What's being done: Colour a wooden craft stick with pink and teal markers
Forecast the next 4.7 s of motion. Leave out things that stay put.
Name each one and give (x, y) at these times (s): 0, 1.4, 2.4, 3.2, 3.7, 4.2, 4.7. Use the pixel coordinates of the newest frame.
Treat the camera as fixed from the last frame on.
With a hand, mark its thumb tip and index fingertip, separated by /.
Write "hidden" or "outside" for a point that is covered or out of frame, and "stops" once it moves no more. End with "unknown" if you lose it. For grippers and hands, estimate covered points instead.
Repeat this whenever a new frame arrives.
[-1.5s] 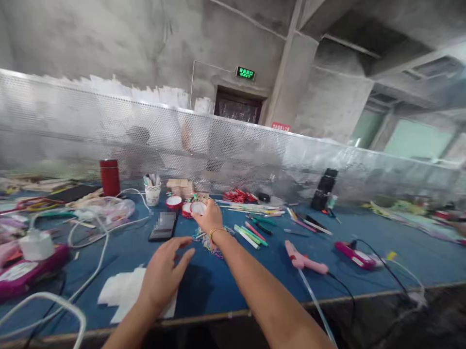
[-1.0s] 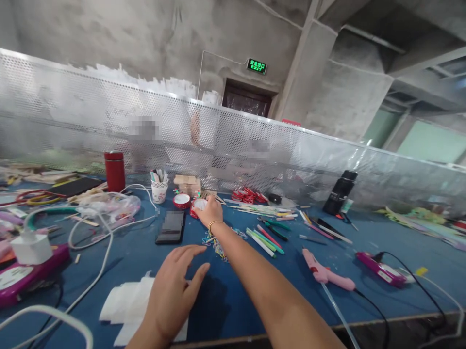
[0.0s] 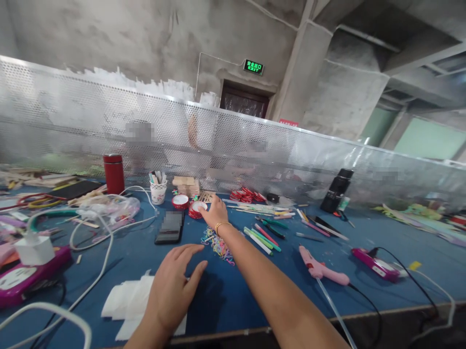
thin white stick: hidden hidden (259, 201) (229, 218) (229, 221) (230, 228) (235, 222)
left hand: (204, 261)/(205, 249) (211, 237)/(211, 238) (246, 240)/(243, 225) (230, 231)/(227, 219) (228, 229)/(227, 233) (214, 227)/(216, 227) (244, 253)/(241, 233)
right hand: (200, 207)/(211, 197) (246, 210)/(246, 206) (263, 203)/(259, 199) (235, 217)/(231, 217) (235, 220)/(230, 219) (236, 228)/(231, 228) (240, 221)/(236, 221)

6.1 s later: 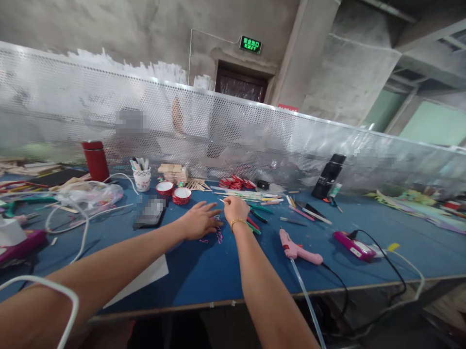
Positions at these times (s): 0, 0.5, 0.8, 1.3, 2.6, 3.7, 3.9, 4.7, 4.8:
thin white stick: (222, 201) (222, 201) (220, 202) (209, 212) hidden hidden hidden hidden hidden
left hand: (216, 231)/(223, 227) (209, 239)/(219, 231) (206, 230)/(215, 220) (203, 217)/(204, 214) unknown
right hand: (227, 203)/(224, 202) (227, 203)/(224, 202) (225, 204)/(221, 203) (215, 209)/(210, 208) unknown

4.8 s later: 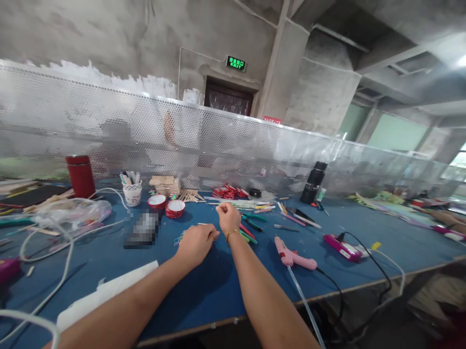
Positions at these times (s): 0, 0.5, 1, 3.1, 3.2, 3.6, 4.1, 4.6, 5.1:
red-rimmed white round drum piece: (175, 207) (175, 207) (175, 207) (209, 233) (210, 234) (212, 236) (212, 237) (207, 227) (213, 216)
left hand: (217, 232)/(214, 242) (227, 244)/(218, 255) (229, 247)/(220, 255) (210, 222)/(211, 221) (211, 222)/(212, 222) (213, 222)/(214, 222) (208, 217)/(214, 221) (209, 216)/(209, 219) (209, 209)/(208, 218)
right hand: (219, 206)/(219, 209) (223, 203)/(222, 209) (215, 194)/(212, 196) (213, 214)/(217, 214) unknown

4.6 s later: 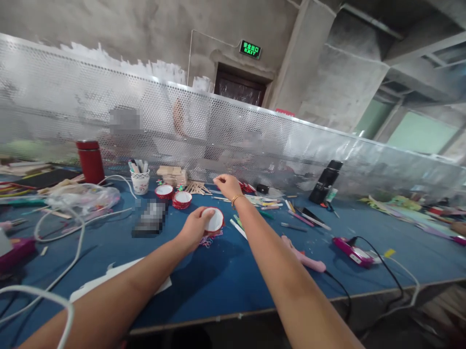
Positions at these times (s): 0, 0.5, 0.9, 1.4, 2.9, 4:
red-rimmed white round drum piece: (213, 220) (219, 210) (215, 207) (210, 202) (204, 215) (199, 214)
left hand: (216, 210)/(215, 213) (216, 203)/(215, 212) (178, 242)/(171, 236) (168, 267)/(174, 248) (196, 213)/(196, 219) (198, 205)/(194, 214)
right hand: (214, 181)/(213, 184) (223, 192)/(216, 203) (220, 203)/(218, 205) (215, 201)/(214, 200) (207, 206)/(204, 209) (220, 197)/(215, 202)

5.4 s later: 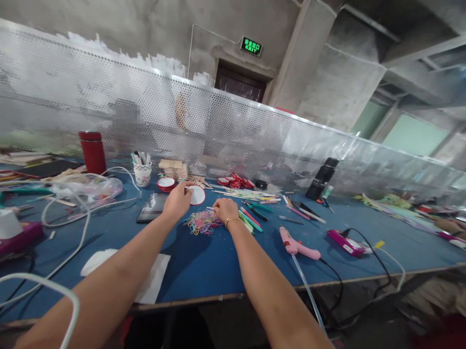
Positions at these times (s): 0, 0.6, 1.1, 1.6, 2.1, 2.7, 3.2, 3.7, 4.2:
left hand: (191, 190)/(193, 185) (193, 193)/(199, 185) (190, 196)/(198, 192) (194, 193)/(198, 188) (203, 193)/(203, 197) (201, 197)/(199, 203) (200, 201)/(198, 205) (187, 194)/(187, 197) (203, 197)/(206, 187)
right hand: (217, 207)/(215, 208) (218, 209)/(215, 207) (219, 204)/(217, 206) (218, 208)/(217, 210) (208, 197)/(206, 199) (208, 197)/(206, 200) (206, 200)/(205, 202) (201, 200)/(201, 208) (212, 189)/(214, 178)

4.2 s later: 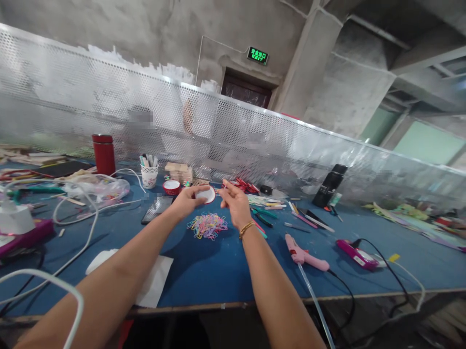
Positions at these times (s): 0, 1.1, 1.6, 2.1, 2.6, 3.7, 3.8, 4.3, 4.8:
red-rimmed white round drum piece: (206, 195) (204, 196) (206, 199) (205, 202) (207, 201) (192, 191) (193, 192) (198, 192) (198, 193)
left hand: (209, 200)/(211, 190) (205, 190)/(198, 192) (208, 193)/(201, 194) (210, 197)/(209, 198) (210, 193)/(209, 194) (191, 184)/(192, 183) (191, 184)/(192, 184) (198, 184)/(199, 185) (195, 186)/(194, 189)
right hand: (218, 193)/(219, 181) (203, 209)/(212, 188) (203, 210)/(210, 189) (202, 214)/(208, 194) (200, 215)/(207, 194) (201, 201)/(202, 205) (201, 202)/(202, 205) (207, 200)/(208, 200) (222, 202)/(221, 203)

